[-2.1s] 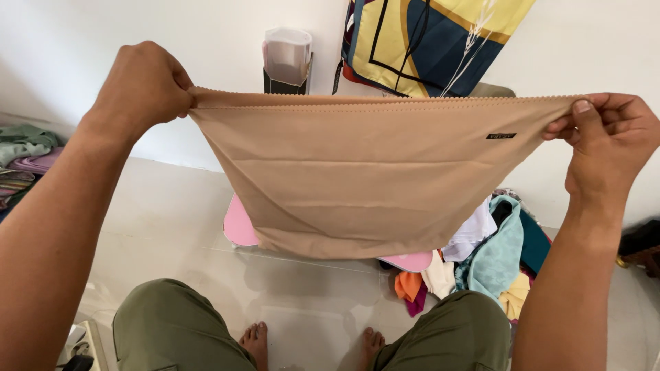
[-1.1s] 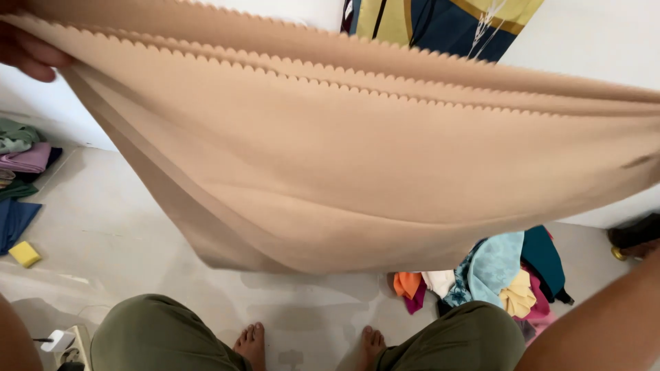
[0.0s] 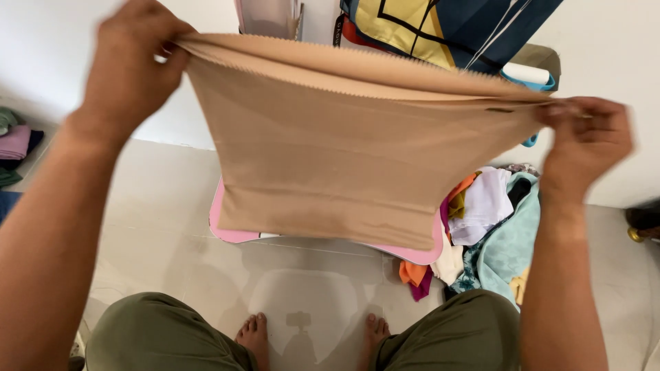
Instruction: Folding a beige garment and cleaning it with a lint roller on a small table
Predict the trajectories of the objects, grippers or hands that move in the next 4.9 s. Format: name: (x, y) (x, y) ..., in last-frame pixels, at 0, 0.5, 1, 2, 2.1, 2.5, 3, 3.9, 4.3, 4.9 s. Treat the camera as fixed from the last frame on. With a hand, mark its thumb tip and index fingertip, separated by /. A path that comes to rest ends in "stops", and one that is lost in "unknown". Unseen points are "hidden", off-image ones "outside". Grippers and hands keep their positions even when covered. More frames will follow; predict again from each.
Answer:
beige garment: (340, 144) (353, 139) (350, 103) (341, 208) (337, 205) (336, 208) (334, 206) (337, 206) (338, 203) (339, 196)
left hand: (169, 47)/(192, 31) outside unknown
right hand: (559, 104)/(577, 105) (528, 154)/(521, 156) (659, 144)/(651, 147) (457, 194)/(463, 190) (439, 180)/(446, 173) (431, 178)/(434, 173) (427, 176)/(428, 172) (421, 177)/(422, 173) (424, 173)/(427, 168) (440, 178)/(442, 169)

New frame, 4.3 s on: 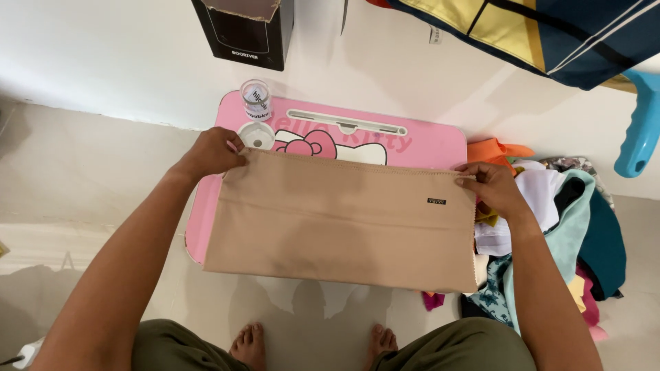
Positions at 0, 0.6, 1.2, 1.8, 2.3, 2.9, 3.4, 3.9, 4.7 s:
beige garment: (343, 220) (345, 222) (342, 256) (346, 317) (346, 240) (331, 207) stops
left hand: (244, 163)/(242, 156) (229, 152)/(227, 143) (29, 191)/(4, 174) (64, 190)/(63, 166) (83, 152)/(84, 129) (221, 140)/(215, 119) (305, 215)/(297, 184) (288, 201)/(273, 168) (234, 151)/(220, 134)
right hand: (456, 184)/(459, 177) (478, 197)/(482, 186) (620, 250)/(647, 246) (632, 255)/outside (613, 218)/(644, 205) (453, 159)/(467, 152) (347, 219)/(359, 191) (385, 207)/(404, 178) (432, 169)/(434, 147)

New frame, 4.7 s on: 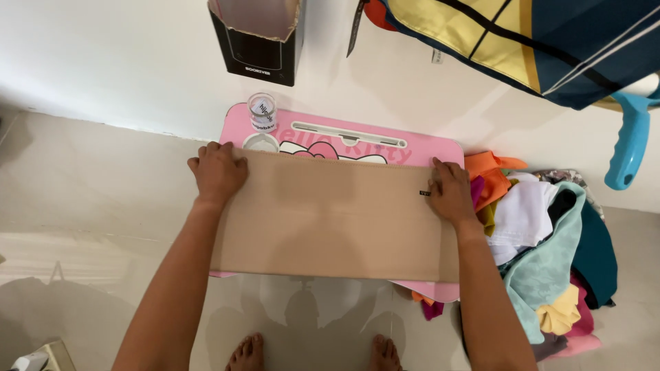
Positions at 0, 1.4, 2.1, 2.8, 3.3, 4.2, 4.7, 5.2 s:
blue lint roller: (634, 118) (634, 118) (634, 118) outside (314, 250) (411, 250) (389, 253) (233, 187)
left hand: (242, 162)/(228, 146) (248, 250)/(227, 215) (255, 231)/(231, 199) (225, 242)/(218, 230) (183, 243)/(170, 227) (223, 254)/(221, 248) (204, 252)/(201, 238) (193, 237)/(177, 226)
right hand: (433, 182)/(434, 161) (419, 239)/(440, 216) (602, 219)/(606, 214) outside (338, 257)/(334, 236) (439, 259)/(434, 239) (415, 269)/(410, 242) (247, 204)/(250, 188)

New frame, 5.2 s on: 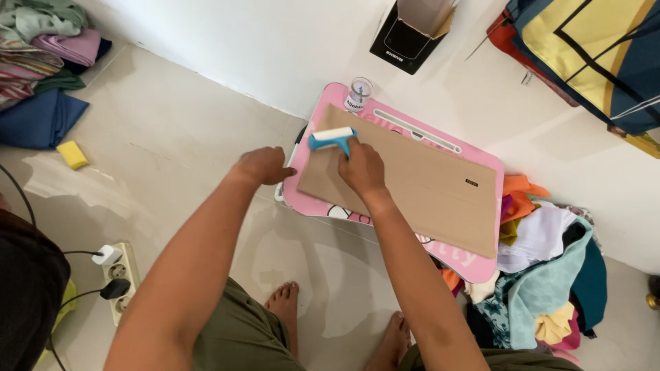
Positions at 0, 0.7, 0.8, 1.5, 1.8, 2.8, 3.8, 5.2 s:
blue lint roller: (337, 140) (342, 121) (343, 114) (403, 155) (490, 195) (495, 186) (470, 196) (386, 166)
left hand: (295, 172)/(276, 162) (299, 184)/(285, 177) (299, 184)/(285, 178) (327, 177)/(317, 162) (322, 172)/(311, 162) (318, 174)/(314, 160) (307, 181)/(314, 161) (313, 182)/(313, 165)
right hand: (344, 156)/(346, 145) (337, 141)/(346, 131) (335, 136)/(344, 126) (428, 156)/(421, 145) (516, 197)/(509, 186) (501, 202)/(507, 196) (485, 208)/(486, 199) (393, 179)/(398, 173)

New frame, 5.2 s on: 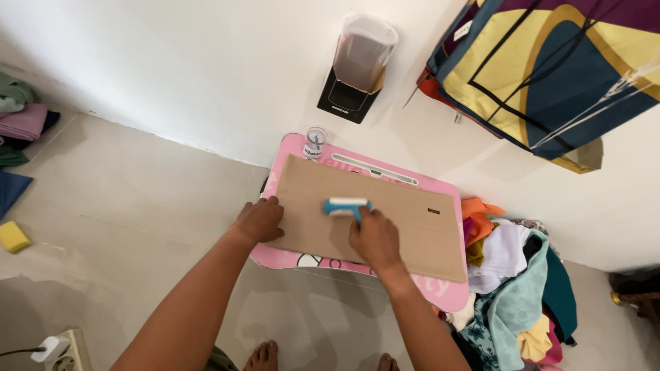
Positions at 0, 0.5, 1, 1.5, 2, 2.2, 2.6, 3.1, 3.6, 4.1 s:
blue lint roller: (350, 207) (335, 177) (292, 160) (296, 214) (351, 228) (398, 241) (303, 233) (419, 250) (504, 278) (464, 224)
left hand: (281, 231)/(280, 213) (275, 228)/(271, 207) (256, 225)/(246, 208) (256, 217)/(247, 206) (272, 232)/(273, 196) (269, 231)/(269, 194) (271, 214)/(267, 188) (269, 231)/(278, 208) (277, 226)/(278, 206) (271, 236)/(277, 214)
right hand: (358, 219)/(362, 212) (345, 193)/(348, 183) (301, 177)/(303, 165) (320, 217)/(314, 202) (376, 234)/(370, 221) (422, 248)/(417, 235) (331, 239)/(324, 226) (440, 254)/(434, 242) (521, 293)/(519, 280) (470, 240)/(474, 233)

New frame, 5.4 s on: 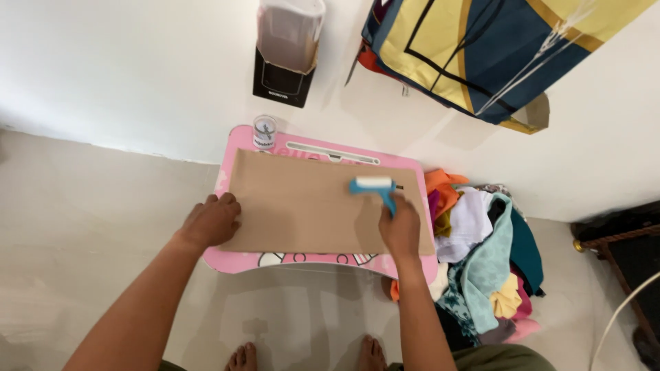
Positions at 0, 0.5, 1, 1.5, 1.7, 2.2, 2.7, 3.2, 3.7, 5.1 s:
blue lint roller: (377, 189) (342, 162) (306, 205) (264, 194) (238, 187) (219, 154) (241, 221) (321, 219) (445, 238) (533, 121)
left hand: (233, 224)/(237, 213) (232, 226)/(234, 214) (234, 225)/(228, 215) (215, 217)/(209, 217) (204, 216)/(196, 219) (201, 220)/(193, 220) (214, 196)/(211, 192) (251, 229)/(247, 220) (236, 232)/(237, 210) (232, 233)/(235, 211)
right hand: (386, 206)/(390, 195) (348, 181)/(352, 170) (314, 227)/(317, 212) (278, 213)/(281, 197) (251, 210)/(252, 192) (241, 169)/(237, 153) (272, 222)/(263, 209) (346, 221)/(339, 210) (466, 242)/(458, 233) (527, 142)/(541, 135)

